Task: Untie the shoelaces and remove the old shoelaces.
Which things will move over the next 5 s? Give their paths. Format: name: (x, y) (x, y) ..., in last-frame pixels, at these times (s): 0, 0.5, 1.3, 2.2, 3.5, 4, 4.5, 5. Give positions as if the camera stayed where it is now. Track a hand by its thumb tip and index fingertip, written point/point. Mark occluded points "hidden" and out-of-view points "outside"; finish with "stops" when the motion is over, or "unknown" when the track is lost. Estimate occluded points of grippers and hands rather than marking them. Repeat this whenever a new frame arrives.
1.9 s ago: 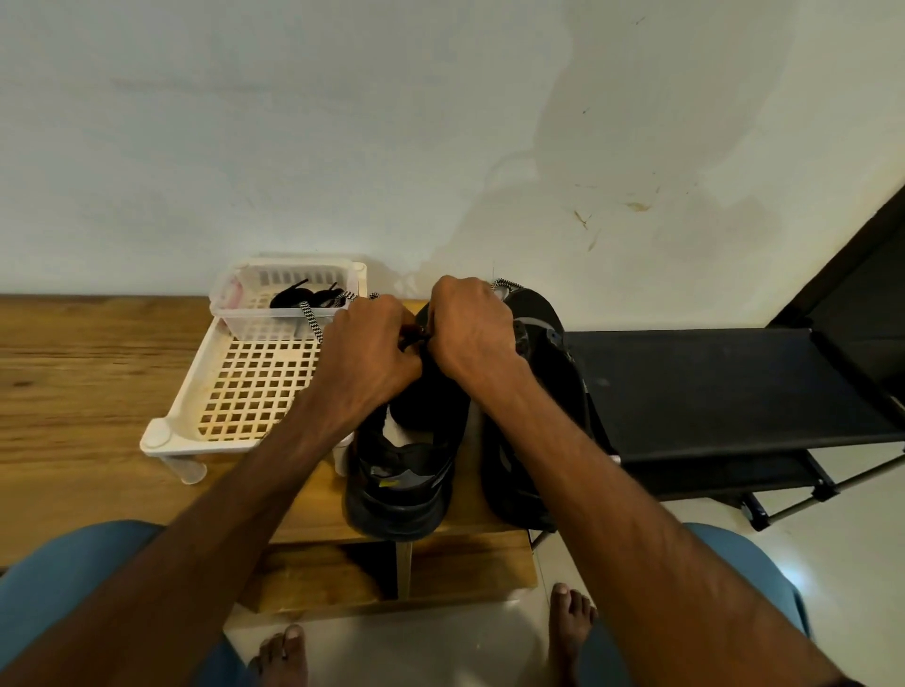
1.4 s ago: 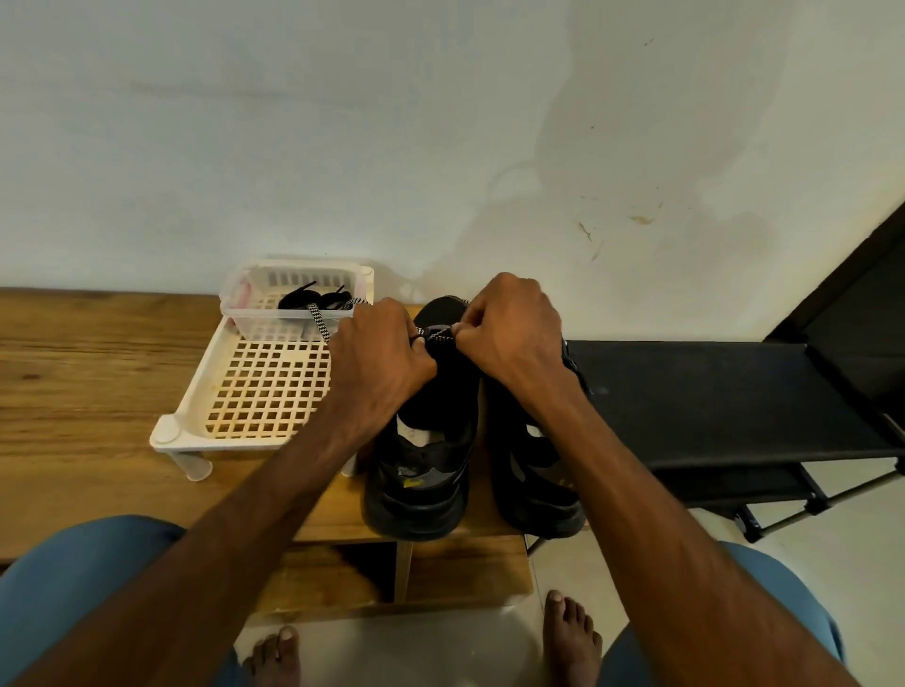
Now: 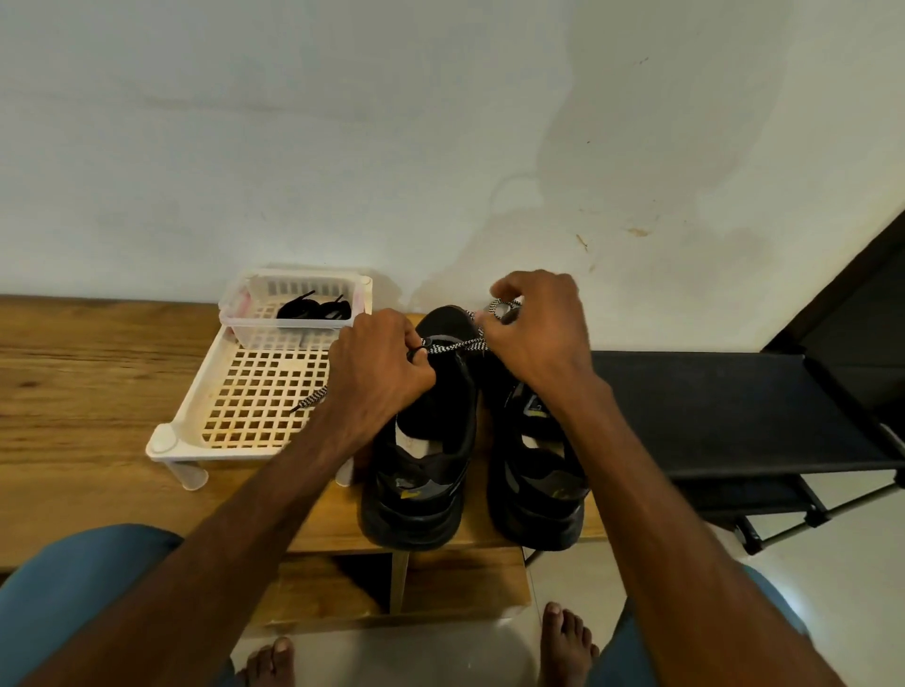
black-and-white striped shoelace: (455, 344) (420, 343) (441, 345) (474, 335) (544, 264) (477, 331) (458, 333) (551, 273)
right hand: (479, 314)/(490, 295) (442, 337)/(437, 330) (449, 341)/(454, 303) (486, 306)/(485, 306) (557, 248)/(554, 246) (477, 327)/(478, 321) (477, 343)/(470, 333) (562, 255)/(568, 249)

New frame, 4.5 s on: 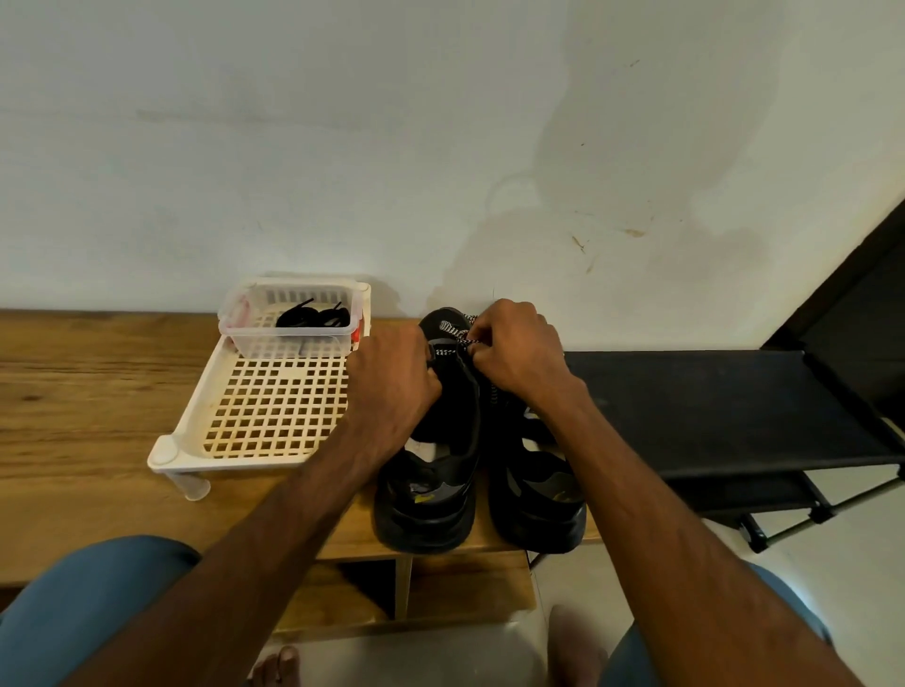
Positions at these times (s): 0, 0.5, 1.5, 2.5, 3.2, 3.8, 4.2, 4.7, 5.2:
black-and-white striped shoelace: (457, 337) (548, 276) (457, 336) (446, 335) (561, 237) (495, 222) (462, 300) (467, 312) (460, 322)
left hand: (426, 361)/(418, 349) (426, 366)/(420, 352) (432, 359)/(423, 358) (435, 360)/(423, 353) (426, 367)/(422, 370) (434, 358)/(424, 360) (421, 350)/(413, 349) stops
right hand: (476, 346)/(469, 337) (558, 258)/(564, 251) (474, 348)/(463, 339) (472, 355)/(457, 328) (558, 235)/(556, 238) (501, 227)/(499, 228) (489, 311)/(481, 297) (507, 297)/(475, 297) (474, 318)/(447, 315)

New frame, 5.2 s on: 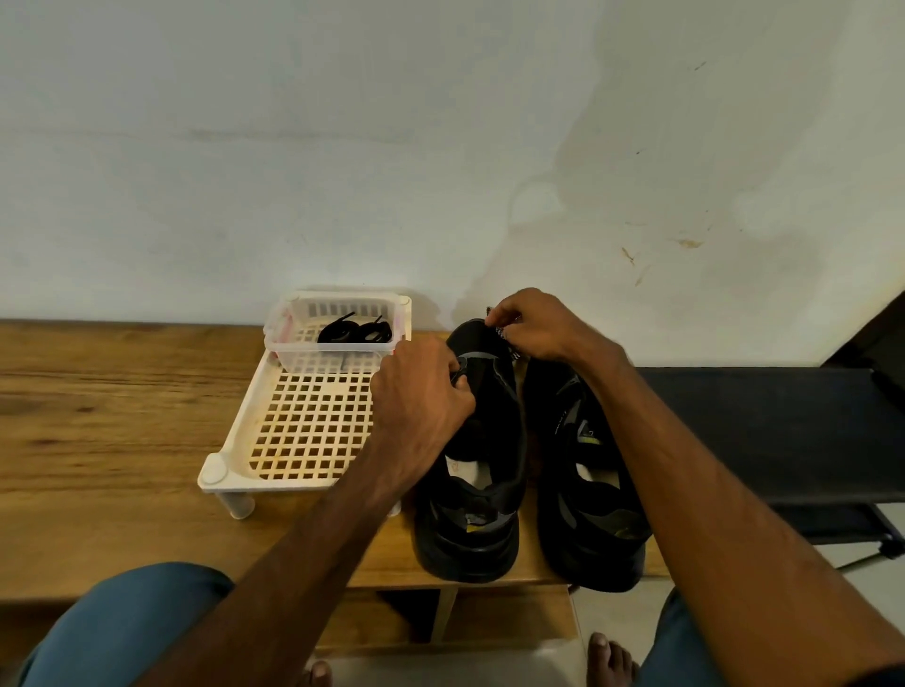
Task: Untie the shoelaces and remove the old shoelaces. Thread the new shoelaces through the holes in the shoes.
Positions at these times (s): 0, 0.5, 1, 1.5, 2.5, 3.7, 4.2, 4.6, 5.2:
black-and-white striped shoelace: (505, 337) (506, 317) hidden hidden (526, 328) stops
black shoelace: (373, 331) (373, 331) (373, 331) (373, 331) (373, 331) (366, 315) (500, 298) (594, 421) (713, 446)
left hand: (468, 368)/(457, 366) (468, 366)/(459, 361) (466, 365)/(459, 357) (462, 363)/(457, 353) (476, 378)/(459, 374) (350, 335)/(334, 330) (428, 295)/(471, 305) (560, 418)/(576, 406) (511, 375)/(485, 323)
right hand: (520, 333)/(491, 330) (502, 321)/(501, 316) (484, 293)/(518, 335) (495, 284)/(506, 340) (533, 392)/(516, 387) (383, 297)/(383, 294) (537, 286)/(527, 294) (642, 420)/(624, 400) (793, 394)/(733, 350)

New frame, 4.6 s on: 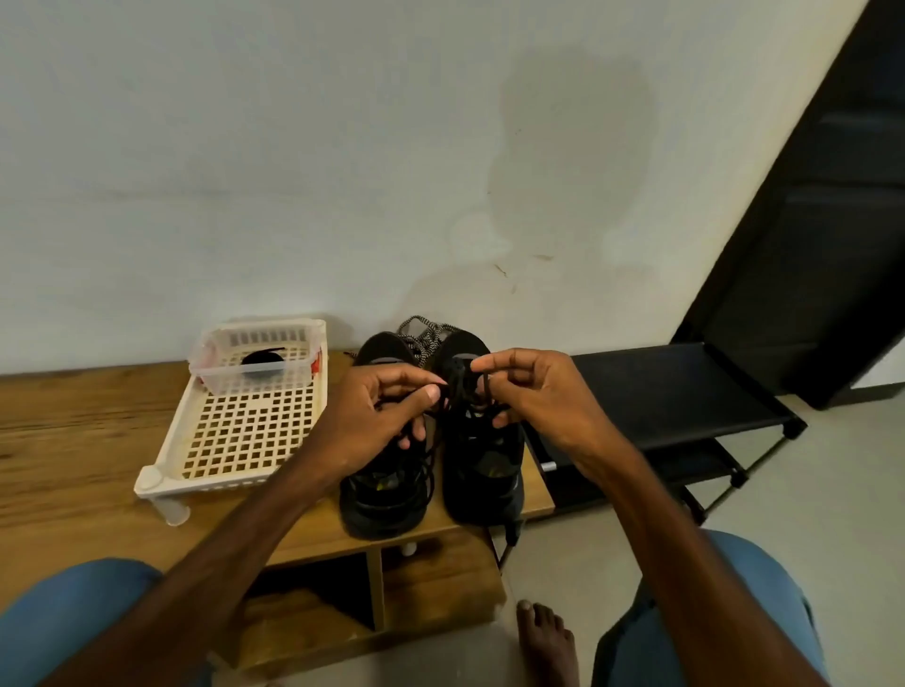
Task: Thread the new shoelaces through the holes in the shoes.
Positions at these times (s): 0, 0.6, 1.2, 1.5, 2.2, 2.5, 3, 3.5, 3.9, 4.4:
black shoelace: (460, 390) (531, 391) (463, 319) (466, 326) (515, 368) (499, 352) (485, 303) (444, 317) (538, 266) (507, 277)
left hand: (432, 390)/(444, 380) (397, 364)/(374, 329) (331, 306)/(323, 328) (288, 307)/(304, 294) (251, 296)/(256, 281) (471, 358)/(486, 341) (305, 312)/(316, 308) (427, 286)/(448, 310) (515, 157)/(531, 198) (408, 185)/(432, 200)
right hand: (490, 383)/(477, 371) (559, 345)/(536, 325) (592, 316)/(572, 313) (629, 312)/(619, 300) (660, 318)/(651, 285) (527, 345)/(499, 334) (661, 300)/(665, 285) (536, 328)/(523, 322) (552, 222)/(533, 243) (556, 231)/(535, 247)

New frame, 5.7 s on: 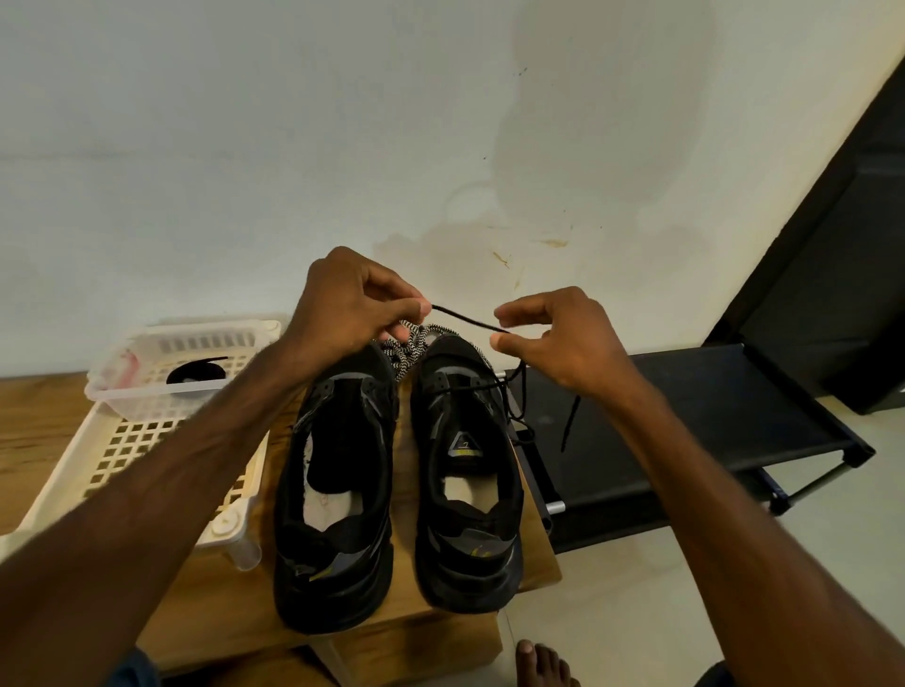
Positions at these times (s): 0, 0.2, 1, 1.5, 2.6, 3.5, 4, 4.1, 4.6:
black shoelace: (474, 322) (502, 379) (509, 364) (513, 408) (523, 432) (449, 375) (440, 380) (438, 380) (427, 361)
left hand: (428, 302)/(423, 301) (468, 318)/(460, 340) (451, 351)/(452, 347) (428, 337)/(455, 314) (428, 387)/(443, 378) (426, 384)/(443, 378) (411, 373)/(427, 385) (419, 371)/(422, 383) (382, 304)/(401, 323)
right hand: (494, 335)/(494, 316) (460, 336)/(456, 316) (482, 307)/(483, 303) (478, 361)/(474, 356) (459, 372)/(454, 369) (460, 377)/(448, 375) (450, 378)/(445, 379) (452, 374)/(444, 379) (453, 390)/(446, 382)

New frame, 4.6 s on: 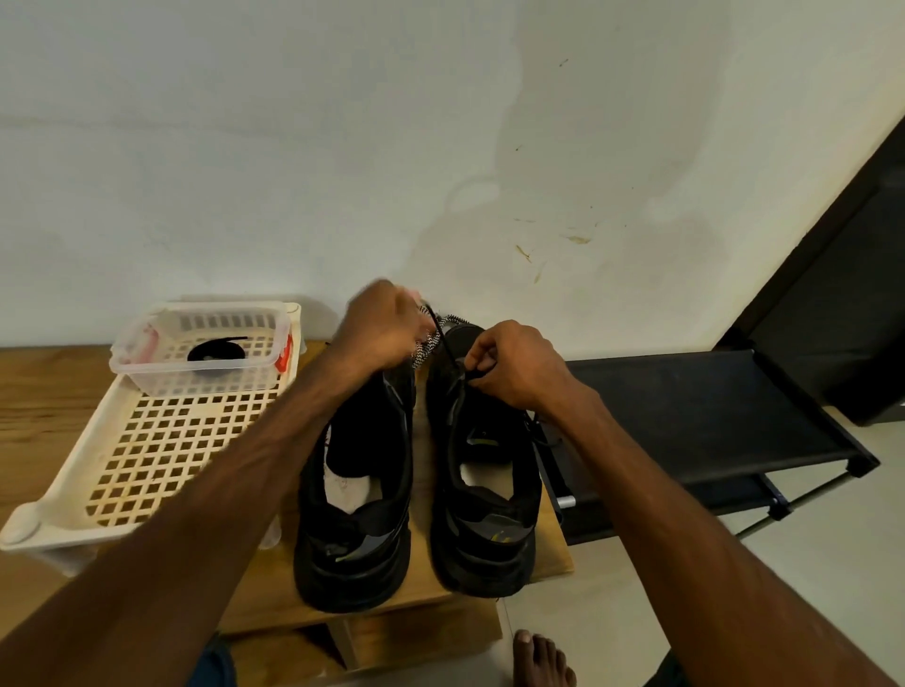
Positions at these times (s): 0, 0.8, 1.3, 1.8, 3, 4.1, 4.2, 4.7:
black shoelace: (450, 351) (512, 375) (499, 370) (527, 372) (469, 287) (553, 326) (532, 296) (489, 332)
left hand: (409, 292)/(427, 312) (438, 294)/(446, 312) (374, 220)/(390, 235) (455, 337)/(441, 338) (387, 273)/(364, 239) (555, 337)/(549, 315) (544, 307)/(542, 287) (481, 316)/(482, 304)
right hand: (474, 381)/(468, 373) (554, 340)/(538, 325) (578, 344)/(571, 342) (555, 299)/(543, 298) (544, 282)/(519, 271) (544, 317)/(531, 297) (527, 316)/(523, 306) (497, 347)/(510, 349)

